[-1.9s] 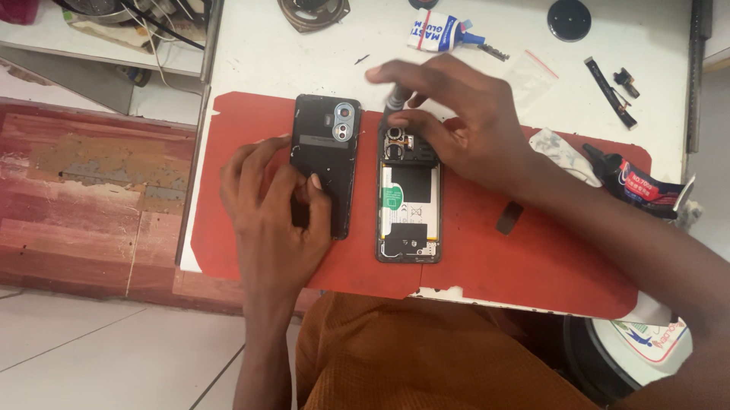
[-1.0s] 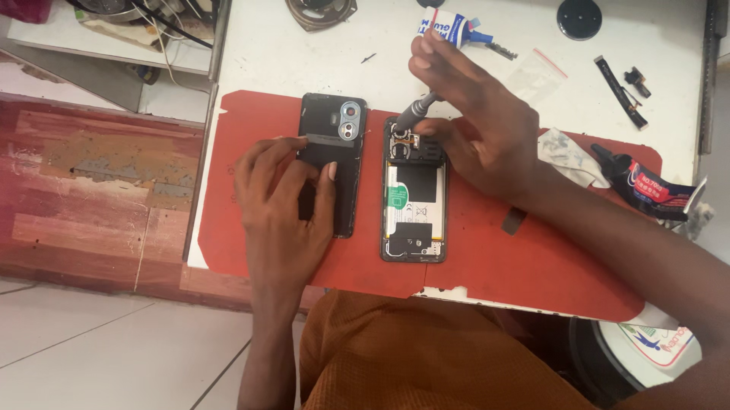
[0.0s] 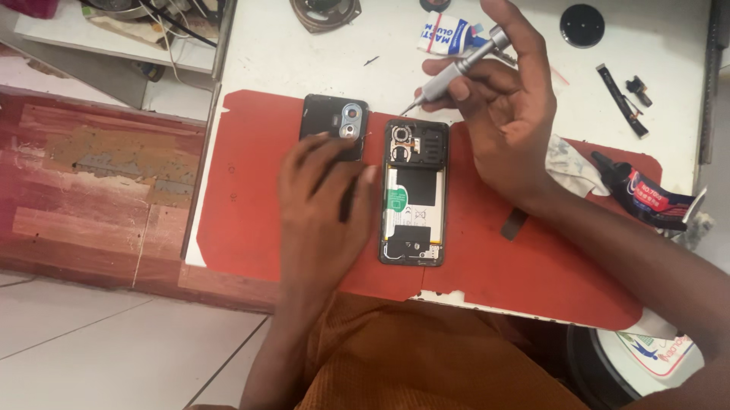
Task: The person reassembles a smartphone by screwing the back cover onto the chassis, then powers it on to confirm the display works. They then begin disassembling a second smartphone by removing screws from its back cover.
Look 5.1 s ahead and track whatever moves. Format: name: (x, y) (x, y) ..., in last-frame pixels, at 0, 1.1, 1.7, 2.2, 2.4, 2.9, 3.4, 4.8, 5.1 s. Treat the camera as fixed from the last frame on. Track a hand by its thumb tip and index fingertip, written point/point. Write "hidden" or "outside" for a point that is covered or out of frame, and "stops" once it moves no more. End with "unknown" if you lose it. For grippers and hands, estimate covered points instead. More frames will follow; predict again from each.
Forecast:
silver precision screwdriver: (459, 68) (413, 85) (415, 81) (415, 96) (422, 87) (436, 74) (431, 78) (440, 66) (442, 70)
left hand: (365, 172)/(359, 168) (331, 177)/(317, 201) (333, 176)/(317, 206) (325, 170)/(315, 178) (328, 169)/(315, 176) (345, 168)/(332, 166) (387, 171)/(371, 155) (381, 125)/(380, 122) (387, 121)/(389, 110)
right hand: (454, 91)/(491, 14) (409, 102)/(415, 50) (437, 87)/(416, 43) (425, 98)/(415, 59) (424, 101)/(430, 49) (426, 100)/(459, 24) (424, 99)/(453, 30) (434, 80)/(463, 21) (429, 90)/(462, 28)

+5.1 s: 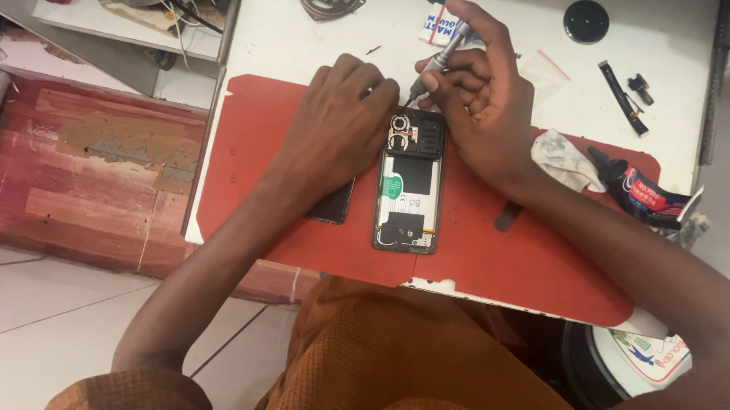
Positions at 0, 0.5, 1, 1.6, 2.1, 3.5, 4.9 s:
silver precision screwdriver: (440, 60) (435, 70) (430, 73) (430, 73) (430, 71) (423, 73) (434, 77)
left hand: (385, 111)/(388, 100) (381, 112)/(389, 90) (381, 107)/(373, 100) (389, 109)/(384, 100) (376, 111)/(376, 99) (320, 167)/(318, 156) (366, 138)/(358, 118)
right hand: (428, 81)/(461, 18) (423, 89)/(447, 31) (418, 92)/(439, 35) (416, 90)/(438, 32) (418, 88)/(442, 31) (410, 95)/(419, 38) (437, 86)/(446, 33)

